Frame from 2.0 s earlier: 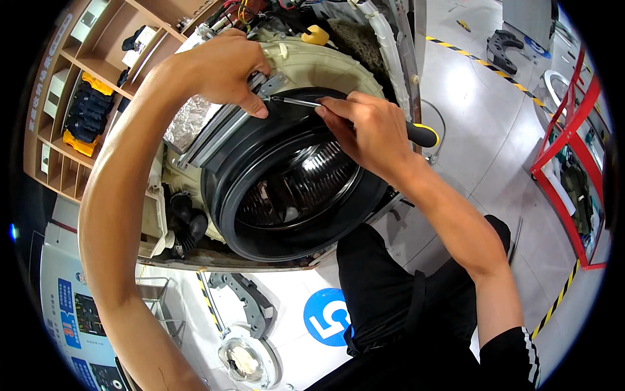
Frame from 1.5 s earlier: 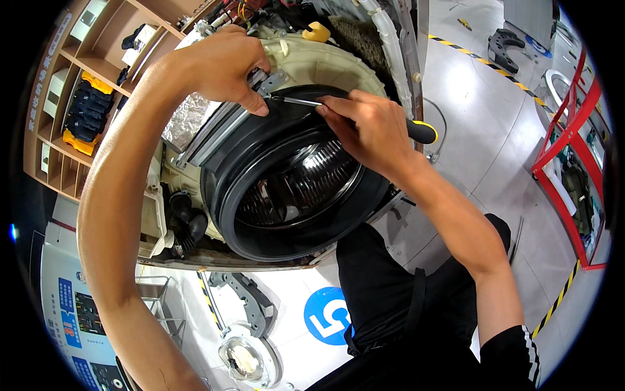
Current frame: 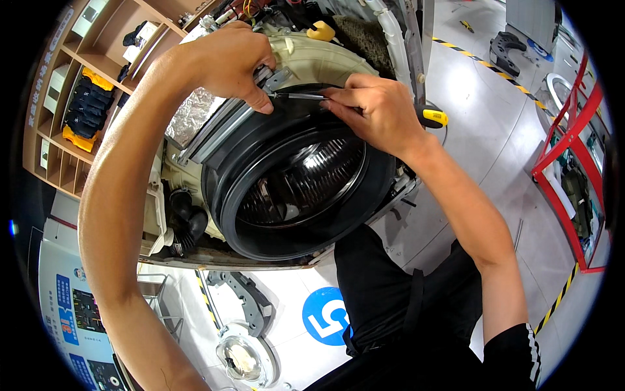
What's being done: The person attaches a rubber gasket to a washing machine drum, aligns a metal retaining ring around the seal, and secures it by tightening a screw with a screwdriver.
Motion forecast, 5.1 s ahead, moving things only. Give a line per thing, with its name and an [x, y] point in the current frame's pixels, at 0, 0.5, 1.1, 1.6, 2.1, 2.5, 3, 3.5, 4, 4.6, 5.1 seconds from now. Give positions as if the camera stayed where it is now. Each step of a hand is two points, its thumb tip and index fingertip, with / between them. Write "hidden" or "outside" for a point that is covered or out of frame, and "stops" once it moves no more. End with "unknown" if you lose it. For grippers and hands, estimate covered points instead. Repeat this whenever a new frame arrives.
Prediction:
screwdriver with black and yellow handle: [332, 100] [331, 109] [343, 111] [341, 154] [295, 168] [290, 166] [285, 163] [281, 157] [282, 159] [283, 156] [286, 166]
long metal retaining bracket: [229, 117] [230, 117] [228, 118] [280, 105] [264, 124] [264, 122] stops
short silver screw: [271, 95] [272, 94] [293, 88] [299, 115] [269, 122] [267, 122] [266, 120] stops
left hand: [260, 111]/[260, 68] [261, 111]/[262, 67] [261, 109]/[265, 65] [261, 136]/[256, 107] [260, 139]/[264, 103] [261, 140]/[262, 103] [259, 133]/[260, 103] stops
right hand: [331, 108]/[328, 96] [326, 116]/[326, 110] [340, 118]/[340, 110] [336, 158]/[338, 144] [294, 173]/[296, 162] [287, 174]/[292, 161] [283, 169]/[287, 163] [280, 159]/[282, 162] [283, 155]/[281, 175] [277, 142]/[272, 166] [277, 144]/[272, 165]

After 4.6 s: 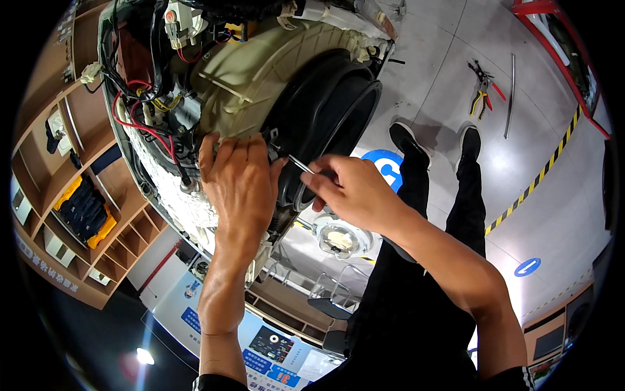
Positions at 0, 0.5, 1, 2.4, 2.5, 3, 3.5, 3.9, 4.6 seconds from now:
screwdriver with black and yellow handle: [314, 175] [321, 179] [305, 166] [292, 159] [291, 159] [306, 169] [294, 163] [297, 165] [356, 222]
long metal retaining bracket: [272, 149] [272, 148] [273, 149] [272, 148] [271, 148] [269, 149] [270, 150] [270, 149] [285, 135]
right hand: [307, 175]/[311, 182] [306, 172]/[310, 181] [302, 161]/[308, 174] [293, 166]/[303, 173] [294, 166]/[302, 172] [289, 154]/[297, 168] [283, 159]/[290, 171] [286, 164]/[294, 170] [294, 156]/[296, 163]

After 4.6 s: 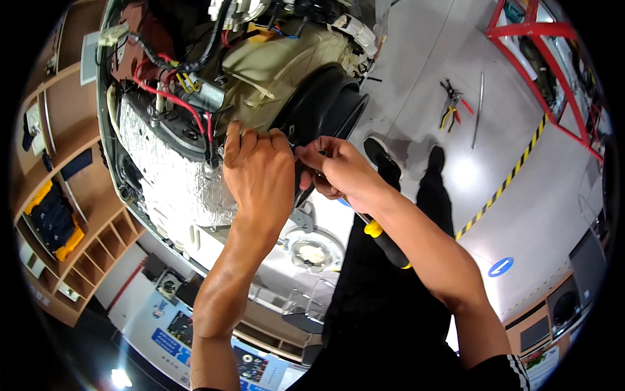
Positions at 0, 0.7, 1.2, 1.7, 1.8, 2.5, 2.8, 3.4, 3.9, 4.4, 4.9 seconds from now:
screwdriver with black and yellow handle: [359, 216] [362, 215] [340, 203] [338, 204] [332, 199] [331, 191] [314, 183] [315, 183] [348, 173] [364, 171] [373, 172]
long metal retaining bracket: [292, 135] hidden hidden hidden hidden [283, 150] [282, 151] [284, 151] [298, 166] [293, 169] [288, 172]
short silver screw: hidden hidden hidden hidden hidden [279, 158] [279, 159] [282, 162] [316, 151] [336, 149] [342, 147]
left hand: [280, 153]/[274, 138] [281, 160]/[276, 148] [288, 173]/[274, 150] [286, 174]/[273, 154] [286, 173]/[272, 151] [283, 171]/[268, 143] [283, 172]/[268, 145] [283, 171]/[269, 144] [295, 183]/[270, 141] [299, 184]/[270, 127] [332, 195]/[321, 151]
right hand: [300, 155]/[300, 163] [304, 176]/[309, 167] [325, 206]/[334, 203] [323, 200]/[332, 205] [322, 201]/[329, 204] [317, 182]/[317, 189] [313, 184]/[317, 191] [318, 181]/[315, 197] [350, 174]/[347, 189] [366, 172]/[365, 187] [373, 172]/[371, 187]

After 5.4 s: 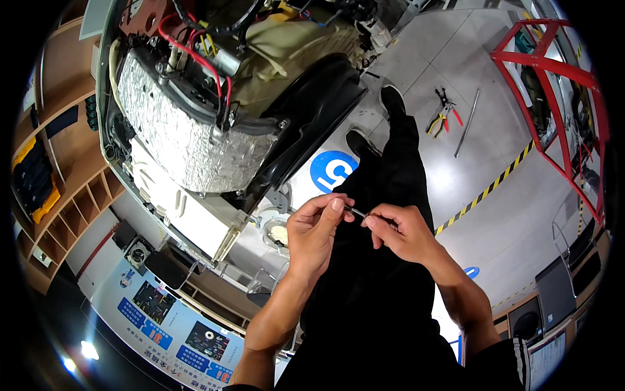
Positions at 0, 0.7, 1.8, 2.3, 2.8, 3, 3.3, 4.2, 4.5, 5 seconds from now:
screwdriver with black and yellow handle: [376, 221] [440, 207] [427, 173] [423, 177] [432, 213] [444, 225] [446, 240] [444, 254] [420, 250] [366, 189]
short silver screw: [345, 207] [373, 167] [359, 114] hidden hidden hidden hidden hidden hidden hidden
long silver screw: hidden hidden hidden hidden [399, 169] [412, 177] [422, 192] [420, 221] [390, 224] [352, 137]
left hand: [333, 202]/[342, 198] [374, 166]/[372, 167] [361, 118]/[357, 114] [361, 127]/[359, 129] [396, 172]/[398, 169] [409, 180]/[413, 174] [419, 197]/[425, 190] [416, 230]/[427, 212] [389, 238]/[398, 212] [315, 190]/[305, 166]
right hand: [368, 220]/[364, 226] [440, 185]/[432, 192] [433, 165]/[423, 167] [426, 167]/[416, 169] [434, 195]/[422, 198] [445, 214]/[431, 218] [448, 246]/[437, 239] [442, 260]/[442, 253] [418, 250]/[415, 243] [358, 194]/[353, 191]

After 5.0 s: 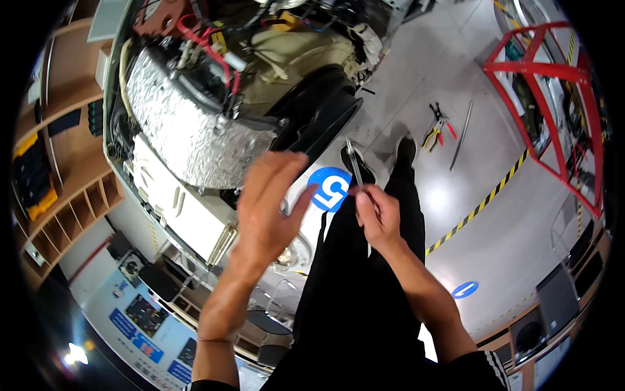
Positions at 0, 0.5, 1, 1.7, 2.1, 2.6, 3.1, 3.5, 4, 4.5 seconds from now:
screwdriver with black and yellow handle: [362, 192] [317, 136] [305, 126] [296, 123] [297, 122] [303, 122] [298, 123] [301, 126] [315, 123] [314, 125]
long metal retaining bracket: [298, 137] [298, 137] [291, 138] [283, 140] [283, 140] [289, 141] [287, 142] [281, 151] [272, 160] [273, 157]
long silver screw: [348, 142] [300, 79] [292, 58] [274, 43] [280, 37] [291, 42] [287, 36] [284, 39] [307, 41] [302, 39]
left hand: [312, 186]/[304, 161] [276, 160]/[278, 100] [265, 155]/[274, 98] [273, 130]/[265, 113] [269, 137]/[267, 108] [278, 127]/[271, 108] [276, 126]/[271, 110] [290, 192]/[299, 175] [258, 196]/[247, 187] [250, 189]/[248, 183]
right hand: [354, 196]/[350, 194] [303, 140]/[307, 128] [289, 130]/[291, 123] [285, 124]/[285, 132] [284, 122]/[282, 129] [293, 124]/[289, 134] [288, 124]/[285, 136] [288, 122]/[288, 138] [294, 120]/[296, 139] [293, 119]/[298, 140]

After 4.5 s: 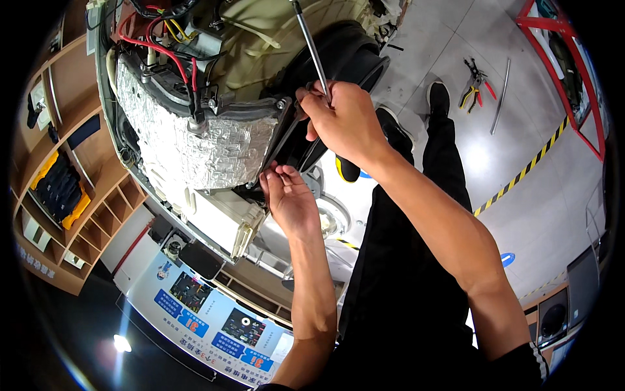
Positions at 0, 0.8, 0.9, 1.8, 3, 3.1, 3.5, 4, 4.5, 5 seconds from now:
screwdriver with black and yellow handle: [327, 98] [326, 99] [331, 98] [320, 79] [303, 83] [302, 82] [295, 80] [295, 84] [346, 93] [345, 159]
long metal retaining bracket: [282, 142] [277, 141] [277, 140] [281, 144] [283, 117] [282, 120] [279, 115] [276, 116] stops
long silver screw: outside outside outside [228, 53] [203, 53] [203, 50] [196, 49] [189, 57] [265, 26] [288, 117]
left hand: [267, 175]/[265, 168] [265, 177]/[262, 176] [265, 177]/[262, 178] [260, 181]/[270, 183] [282, 145]/[272, 86] [276, 149]/[265, 102] [276, 137]/[260, 112] [274, 136]/[262, 108] [278, 130]/[261, 110] [276, 131]/[258, 117]
right hand: [299, 94]/[310, 118] [290, 94]/[305, 106] [293, 103]/[301, 110] [302, 119]/[279, 77] [298, 118]/[285, 95] [296, 117]/[285, 94] [291, 112]/[276, 92] [282, 108]/[274, 91] [325, 100]/[338, 106] [348, 167]/[348, 170]

